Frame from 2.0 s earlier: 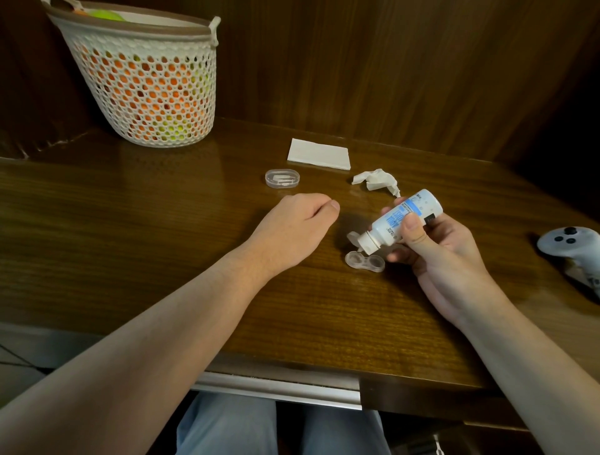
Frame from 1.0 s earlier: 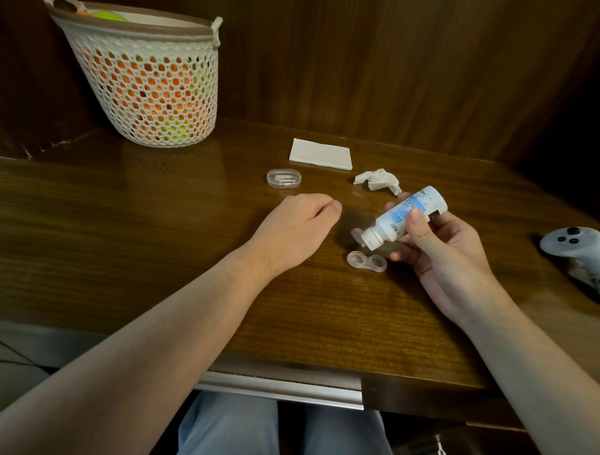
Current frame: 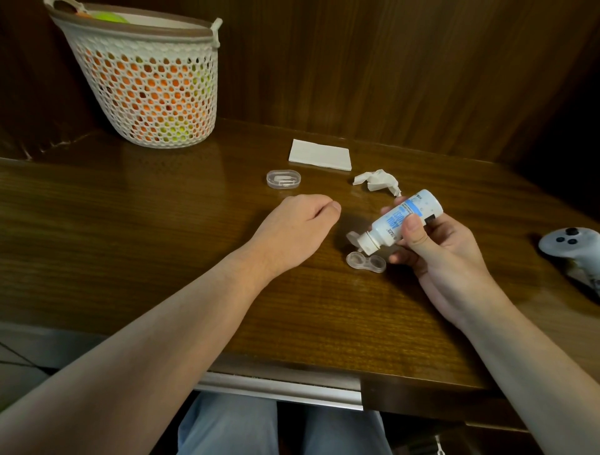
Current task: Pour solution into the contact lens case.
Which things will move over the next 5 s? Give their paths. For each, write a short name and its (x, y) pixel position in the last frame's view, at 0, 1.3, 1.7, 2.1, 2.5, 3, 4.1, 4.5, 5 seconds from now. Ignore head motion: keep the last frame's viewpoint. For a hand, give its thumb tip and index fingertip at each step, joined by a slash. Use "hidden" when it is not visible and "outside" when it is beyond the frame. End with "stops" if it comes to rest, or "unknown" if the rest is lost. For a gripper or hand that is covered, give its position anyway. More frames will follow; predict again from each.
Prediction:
white solution bottle with blue label: (402, 220) (403, 221) (404, 221) (405, 220) (422, 207) (445, 219) (430, 227) stops
left hand: (340, 202)/(335, 231) (339, 203)/(333, 232) (339, 203)/(333, 232) (340, 202)/(336, 231) (340, 204)/(337, 234) (356, 227)/(349, 231) (368, 261)/(362, 247) stops
right hand: (411, 216)/(398, 200) (412, 213)/(397, 199) (414, 215)/(399, 199) (413, 215)/(401, 199) (434, 201)/(421, 194) (457, 217)/(440, 200) (444, 227)/(422, 215) stops

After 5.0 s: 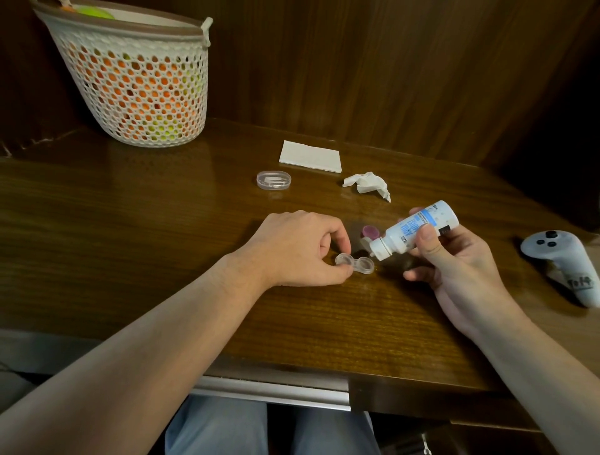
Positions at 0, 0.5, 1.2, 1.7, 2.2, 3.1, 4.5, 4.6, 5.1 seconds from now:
white solution bottle with blue label: (416, 229) (415, 230) (416, 229) (424, 222) (399, 215) (396, 218) (396, 219) (396, 218) (425, 205)
left hand: (356, 262)/(350, 248) (357, 264)/(349, 250) (355, 264)/(349, 250) (355, 242)/(349, 237) (330, 203)/(333, 222) stops
right hand: (427, 229)/(411, 215) (427, 228)/(409, 219) (426, 228)/(409, 219) (438, 220)/(420, 207) (406, 211)/(393, 200) (403, 210)/(391, 202) (403, 213)/(390, 204) (403, 214)/(389, 203) (440, 199)/(418, 190)

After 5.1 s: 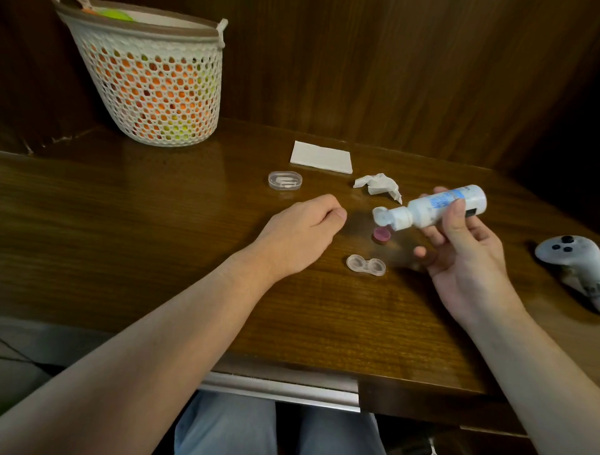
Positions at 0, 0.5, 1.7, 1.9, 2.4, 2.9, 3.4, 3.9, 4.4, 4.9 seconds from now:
white solution bottle with blue label: (439, 207) (438, 223) (434, 227) (432, 228) (432, 228) (431, 228) (431, 229) (436, 224) stops
left hand: (345, 208)/(345, 227) (369, 256)/(361, 245) (370, 265)/(363, 249) stops
right hand: (454, 202)/(432, 192) (450, 219)/(434, 208) (446, 222)/(428, 213) (443, 223)/(427, 215) (441, 224)/(429, 214) (443, 223)/(427, 213) (442, 224)/(428, 214) (452, 219)/(430, 210) (446, 221)/(429, 211) (446, 220)/(428, 212)

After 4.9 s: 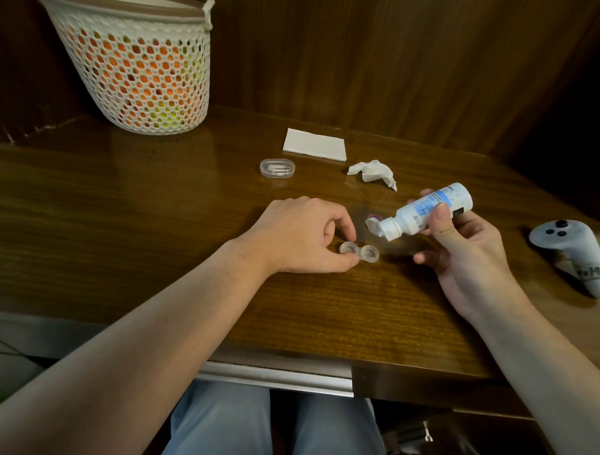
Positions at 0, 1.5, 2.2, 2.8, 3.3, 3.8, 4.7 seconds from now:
white solution bottle with blue label: (428, 210) (427, 212) (439, 201) (406, 200) (400, 204) stops
left hand: (362, 251)/(355, 236) (361, 252)/(354, 235) (342, 201)/(345, 209) (332, 193)/(336, 200) stops
right hand: (439, 204)/(422, 197) (437, 207)/(422, 197) (454, 195)/(432, 188) (418, 195)/(397, 195) (409, 197)/(397, 195) (406, 199)/(397, 197) (412, 196)/(399, 194)

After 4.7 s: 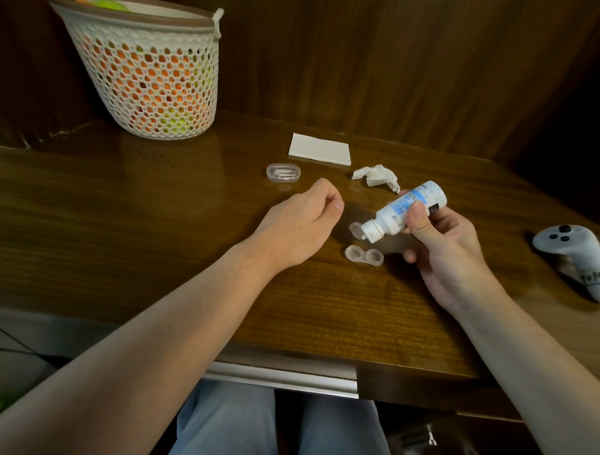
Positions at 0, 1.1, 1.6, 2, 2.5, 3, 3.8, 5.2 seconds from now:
white solution bottle with blue label: (406, 210) (406, 211) (411, 205) (411, 206) (406, 210) (407, 210) (407, 210) (432, 215)
right hand: (416, 202)/(403, 199) (415, 204)/(400, 200) (424, 195)/(406, 190) (420, 199)/(405, 193) (415, 202)/(404, 198) (412, 203)/(396, 203) (415, 203)/(401, 200) (445, 210)/(427, 202)

